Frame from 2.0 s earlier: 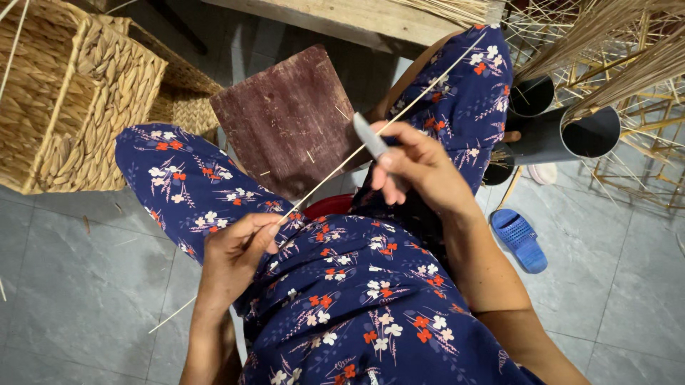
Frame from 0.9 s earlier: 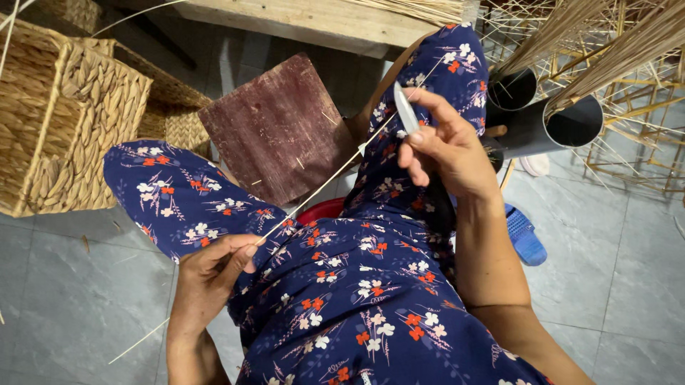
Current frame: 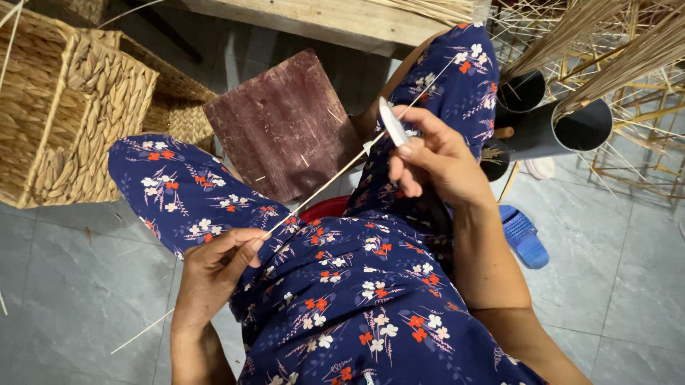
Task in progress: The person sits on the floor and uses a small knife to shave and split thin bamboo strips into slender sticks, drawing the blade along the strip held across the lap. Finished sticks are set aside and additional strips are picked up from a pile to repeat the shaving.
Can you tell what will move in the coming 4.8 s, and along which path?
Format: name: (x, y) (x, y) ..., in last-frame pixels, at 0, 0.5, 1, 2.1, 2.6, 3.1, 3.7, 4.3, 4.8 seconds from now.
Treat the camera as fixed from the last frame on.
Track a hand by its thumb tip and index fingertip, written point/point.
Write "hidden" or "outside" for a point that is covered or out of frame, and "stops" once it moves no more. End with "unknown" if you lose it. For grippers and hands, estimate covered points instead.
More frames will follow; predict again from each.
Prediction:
small knife with black handle: (402, 147) (507, 113) (416, 182) (358, 173) (413, 133) (505, 112) (342, 185) (478, 117) (375, 153)
thin bamboo strip: (310, 199) (163, 177) (164, 177) (341, 169) (345, 172) (321, 200) (323, 181) (314, 184) (176, 105)
left hand: (257, 242)/(264, 233) (158, 245)/(164, 237) outside (321, 188)/(325, 176) (293, 220)/(300, 208) (267, 245)/(274, 231) (294, 215)/(301, 204) (253, 238)/(263, 230) (140, 64)/(141, 63)
right hand: (406, 146)/(395, 112) (509, 95)/(515, 60) (420, 181)/(397, 172) (359, 179)/(346, 150) (414, 134)/(408, 108) (512, 95)/(515, 75) (344, 191)/(327, 163) (481, 100)/(484, 68) (369, 152)/(355, 138)

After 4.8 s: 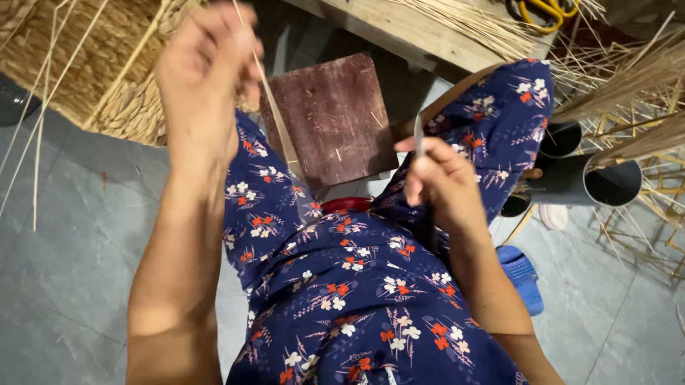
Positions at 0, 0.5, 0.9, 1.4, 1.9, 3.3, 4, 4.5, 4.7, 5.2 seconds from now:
small knife with black handle: (421, 164) (436, 174) (471, 169) (418, 176) (410, 167) (385, 178) (371, 182) (384, 172) (393, 168) (411, 162)
thin bamboo strip: (260, 73) (227, 72) (213, 171) (208, 229) (351, 160) (343, 161) (356, 157) (352, 163) stops
left hand: (243, 26)/(242, 27) (188, 49)/(186, 59) (241, 212)/(253, 211) (360, 180)/(370, 162) (354, 165)/(362, 147) (297, 199)/(300, 192) (333, 175)/(340, 174) (335, 178)/(344, 180) (332, 180)/(340, 182) (329, 186)/(338, 188)
right hand: (416, 161)/(404, 145) (402, 178)/(399, 175) (435, 163)/(434, 157) (389, 169)/(382, 167) (409, 161)/(392, 137) (380, 181)/(375, 141) (362, 190)/(368, 137) (372, 182)/(385, 135) (388, 171)/(392, 133) (405, 165)/(424, 109)

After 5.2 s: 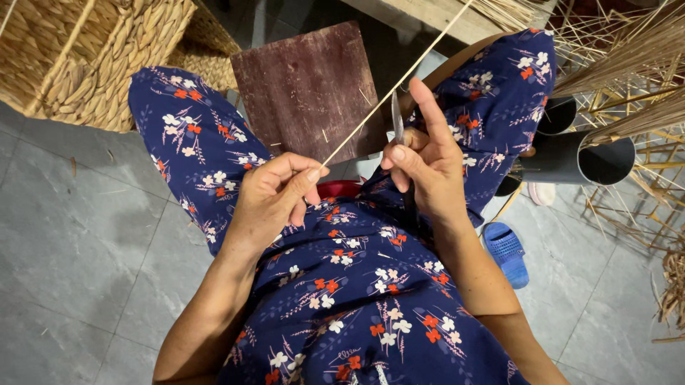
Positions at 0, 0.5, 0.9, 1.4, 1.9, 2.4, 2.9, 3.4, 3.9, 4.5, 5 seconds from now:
small knife with black handle: (400, 144) (456, 123) (378, 169) (381, 169) (389, 166) (395, 164) (436, 140) (418, 165) (380, 176) (395, 165) (498, 123)
thin bamboo strip: (336, 152) (337, 153) (367, 154) (376, 152) (378, 158) (378, 164) (362, 174) (354, 178) (378, 164) (355, 179) (334, 187)
left hand: (314, 172)/(323, 174) (314, 174)/(323, 177) (334, 178)/(336, 177) (336, 187)/(340, 181) (331, 197)/(335, 188) (318, 207)/(322, 198) (296, 216)/(301, 207) (294, 212)/(299, 205) (349, 181)/(355, 170) (337, 190)/(340, 181) (306, 202)/(312, 192)
right hand: (394, 149)/(415, 86) (445, 124)/(474, 70) (370, 176)/(370, 139) (374, 175)/(376, 146) (384, 173)/(383, 147) (394, 170)/(393, 146) (431, 145)/(437, 129) (424, 164)/(414, 129) (383, 182)/(373, 159) (403, 165)/(396, 145) (505, 116)/(504, 111)

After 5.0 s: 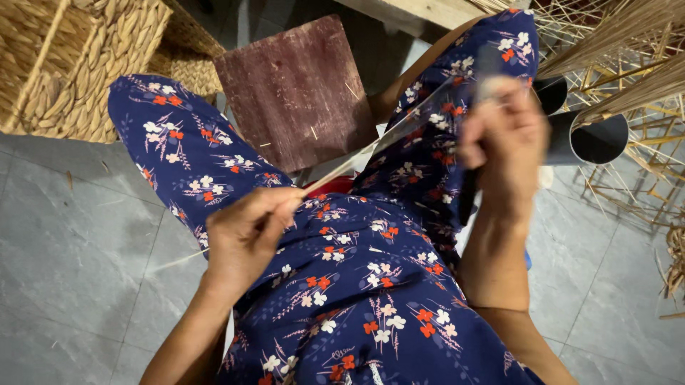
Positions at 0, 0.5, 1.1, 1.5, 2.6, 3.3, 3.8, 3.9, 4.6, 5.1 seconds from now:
small knife with black handle: (483, 107) (401, 142) (363, 165) (408, 135) (378, 150) (399, 139) (395, 178) (395, 192) (433, 140) (412, 150)
thin bamboo strip: (321, 183) (344, 164) (350, 159) (349, 164) (327, 156) (303, 153) outside outside (388, 125) (354, 145)
left hand: (293, 200)/(298, 190) (325, 178)/(335, 161) (322, 179)/(328, 172) (308, 191)/(316, 182) (290, 191)/(296, 183) (287, 175)/(294, 169) outside outside (304, 183)/(314, 165) (329, 161)/(334, 151)
right hand: (490, 99)/(488, 94) (405, 140)/(397, 113) (369, 167)/(358, 147) (409, 135)/(402, 119) (378, 153)/(365, 113) (406, 139)/(391, 110) (394, 177)/(371, 167) (393, 187)/(370, 167) (434, 139)/(418, 116) (410, 150)/(399, 114)

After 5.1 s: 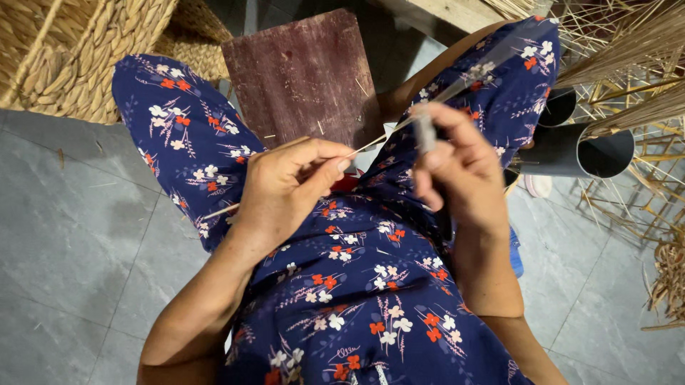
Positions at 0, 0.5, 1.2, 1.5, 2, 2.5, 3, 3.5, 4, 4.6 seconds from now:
small knife with black handle: (428, 155) (378, 172) (379, 170) (387, 162) (415, 142) (433, 136) (388, 161) (384, 159) (418, 141) (473, 118)
thin bamboo strip: (369, 147) (415, 131) (394, 139) (388, 146) (400, 139) (397, 146) (387, 149) (384, 151) (386, 152) (377, 165)
left hand: (343, 161)/(349, 151) (350, 171)/(357, 167) (342, 180)/(350, 175) (340, 186)/(347, 178) (319, 197)/(326, 189) (295, 215)/(305, 204) (347, 205)/(353, 177) (344, 184)/(353, 174) (321, 199)/(330, 187) (299, 213)/(310, 200)
right hand: (427, 155)/(417, 117) (379, 178)/(368, 151) (382, 172)/(371, 152) (391, 163)/(381, 145) (420, 143)/(414, 126) (434, 137)/(430, 117) (394, 165)/(386, 145) (402, 156)/(392, 143) (423, 142)/(417, 124) (478, 114)/(469, 102)

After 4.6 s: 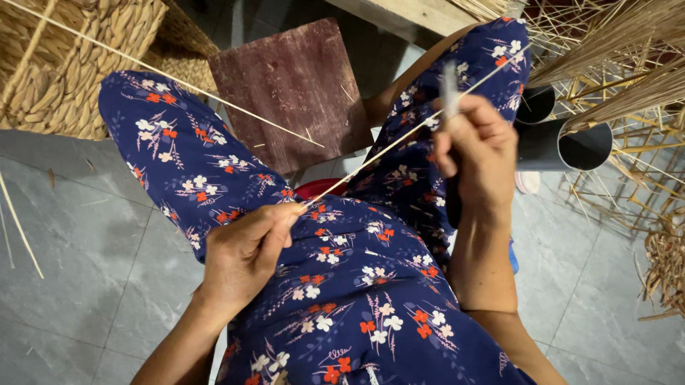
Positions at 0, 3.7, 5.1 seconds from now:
small knife with black handle: (452, 118) (509, 189) (454, 159)
bunch of thin bamboo strips: (9, 209) hidden (307, 176)
left hand: (287, 217)/(298, 204) (29, 21)/(57, 10) (357, 167)/(358, 147)
right hand: (456, 113)/(447, 102) (544, 135)/(529, 121) (452, 127)/(443, 130)

